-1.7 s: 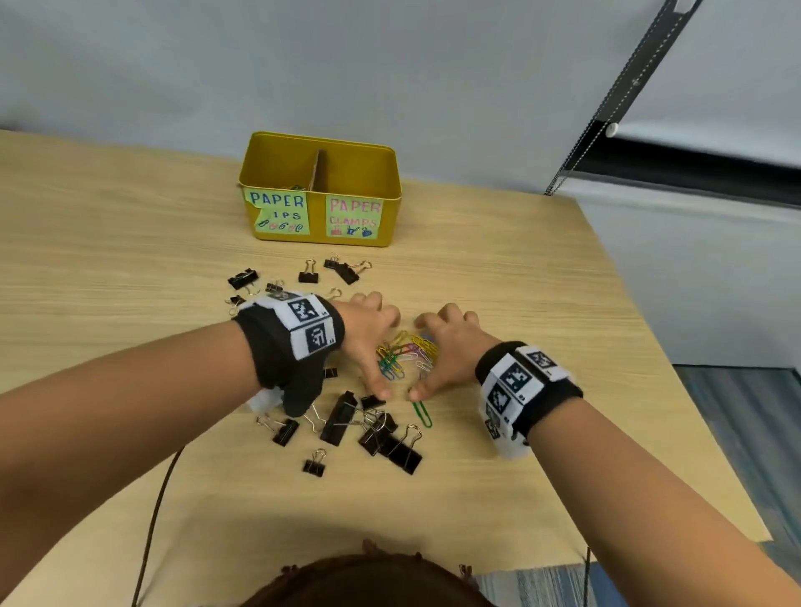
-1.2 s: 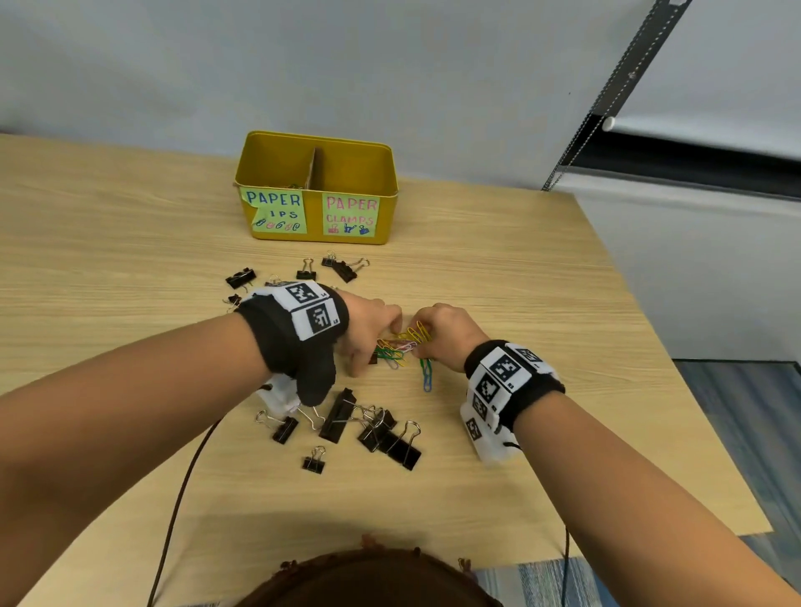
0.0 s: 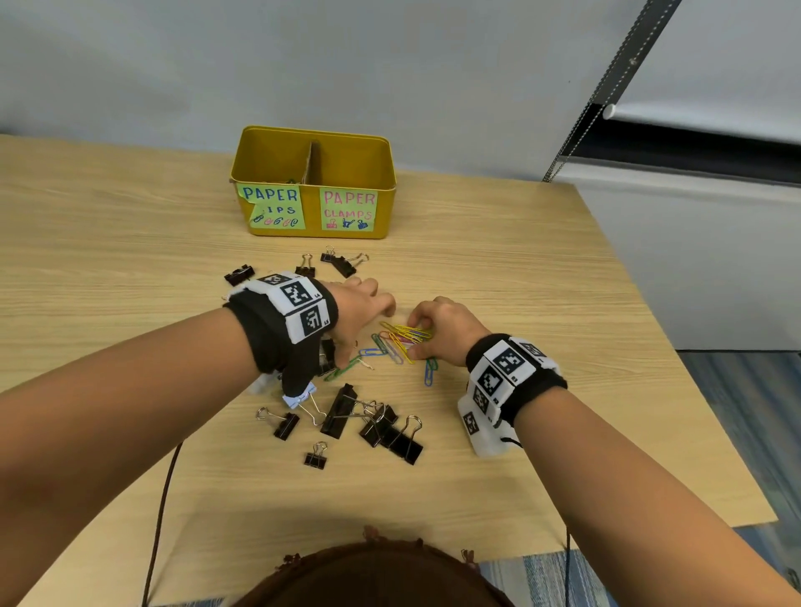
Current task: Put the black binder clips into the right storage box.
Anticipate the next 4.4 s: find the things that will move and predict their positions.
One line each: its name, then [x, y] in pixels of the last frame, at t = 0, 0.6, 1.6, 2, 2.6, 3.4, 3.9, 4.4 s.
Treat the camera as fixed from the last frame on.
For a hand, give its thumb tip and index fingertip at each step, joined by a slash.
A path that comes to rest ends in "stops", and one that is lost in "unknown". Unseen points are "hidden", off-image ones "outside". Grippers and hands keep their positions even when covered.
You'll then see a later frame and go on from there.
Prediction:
bunch of colored paper clips: [400, 339] [396, 331] [393, 264] [280, 126] [272, 175] stops
small green paper clip: hidden hidden [389, 331] [389, 331] [389, 331] [387, 350] hidden hidden
green and blue paper clips: [429, 370] [429, 370] [429, 370] [429, 370] [429, 370] [407, 358] [355, 164] hidden
left hand: [341, 369]/[388, 313] [379, 349]/[396, 303] [382, 278]/[380, 269] [267, 143]/[268, 134] [352, 300]/[361, 293] [381, 335]/[376, 333] [277, 176]/[277, 184] [245, 134]/[247, 139]
right hand: [409, 356]/[411, 325] [386, 350]/[404, 312] [398, 283]/[404, 279] [285, 140]/[284, 136] [389, 300]/[383, 302] [420, 362]/[419, 355] [362, 162]/[363, 174] [281, 128]/[274, 129]

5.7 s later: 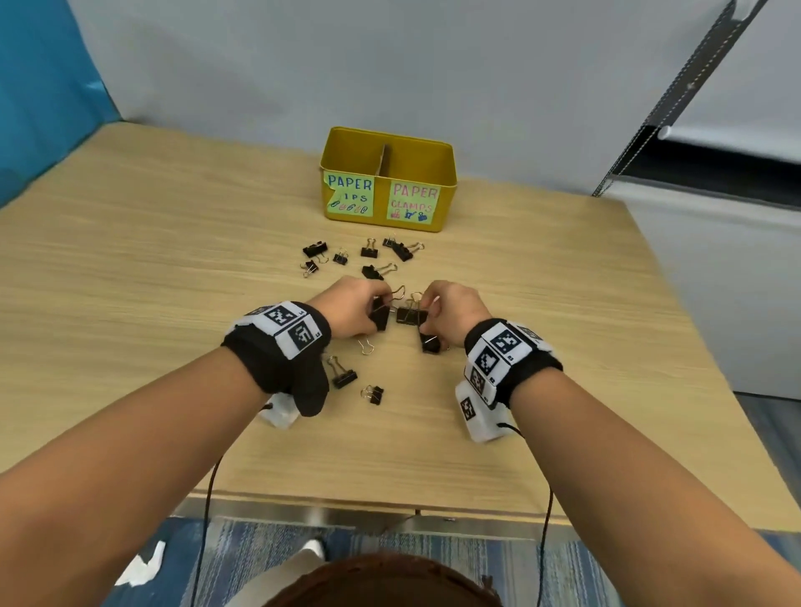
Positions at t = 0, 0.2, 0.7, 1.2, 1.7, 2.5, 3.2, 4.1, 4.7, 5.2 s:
large black binder clip: [379, 314] [381, 308] [392, 239] [415, 113] hidden hidden hidden hidden hidden hidden
bunch of large black binder clips: [422, 328] [415, 324] [427, 241] [420, 201] [414, 165] stops
medium black binder clip: [344, 378] [344, 378] [344, 378] [344, 378] [344, 378] [344, 378] [344, 378] [344, 378] [363, 346] [377, 234]
pair of black binder clips: [382, 306] [382, 306] [382, 306] [382, 306] [382, 306] [382, 306] [382, 306] [387, 283] [398, 292] hidden
medium black binder clip: [372, 272] [372, 272] [372, 272] [372, 272] [372, 272] [372, 272] [374, 241] hidden hidden hidden
pair of black binder clips: [399, 249] [399, 249] [399, 249] [399, 249] [399, 249] [415, 251] [413, 210] hidden hidden hidden
left hand: [375, 326]/[391, 300] [375, 320]/[394, 295] [384, 254]/[397, 229] [415, 128]/[419, 100] [396, 233]/[396, 216] [386, 256]/[385, 251] [392, 254]/[386, 236] [372, 350]/[377, 319] [364, 353]/[367, 346] [382, 241]/[390, 229]
right hand: [423, 331]/[421, 309] [416, 333]/[398, 286] [431, 229]/[426, 222] [457, 128]/[437, 115] [411, 214]/[402, 206] [412, 262]/[408, 242] [407, 215]/[408, 188] [387, 286]/[376, 256] [394, 304]/[387, 299] [438, 140]/[430, 134]

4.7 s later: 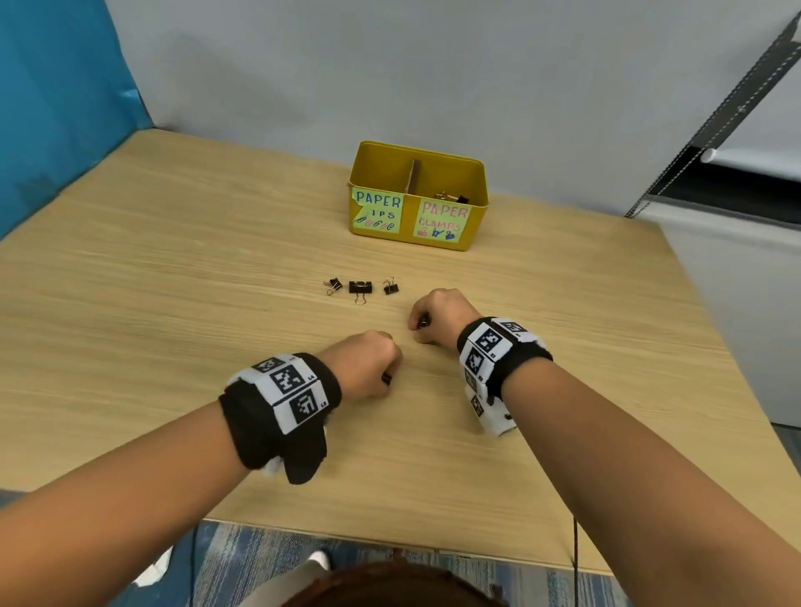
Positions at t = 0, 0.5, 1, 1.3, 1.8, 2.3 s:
medium black binder clip: [387, 377] [408, 261] hidden hidden hidden hidden
medium black binder clip: [360, 288] [360, 288] [360, 288] [367, 284] [414, 243] hidden
tiny black binder clip: [334, 285] hidden hidden hidden [370, 252] hidden
left hand: [387, 384]/[391, 377] [413, 269]/[421, 256] [422, 186]/[427, 174] [358, 302]/[365, 270] [374, 268]/[382, 251] [450, 174]/[450, 152]
right hand: [419, 332]/[412, 326] [475, 166]/[466, 159] [435, 210]/[429, 207] [369, 302]/[362, 275] [417, 256]/[414, 238] [481, 175]/[468, 153]

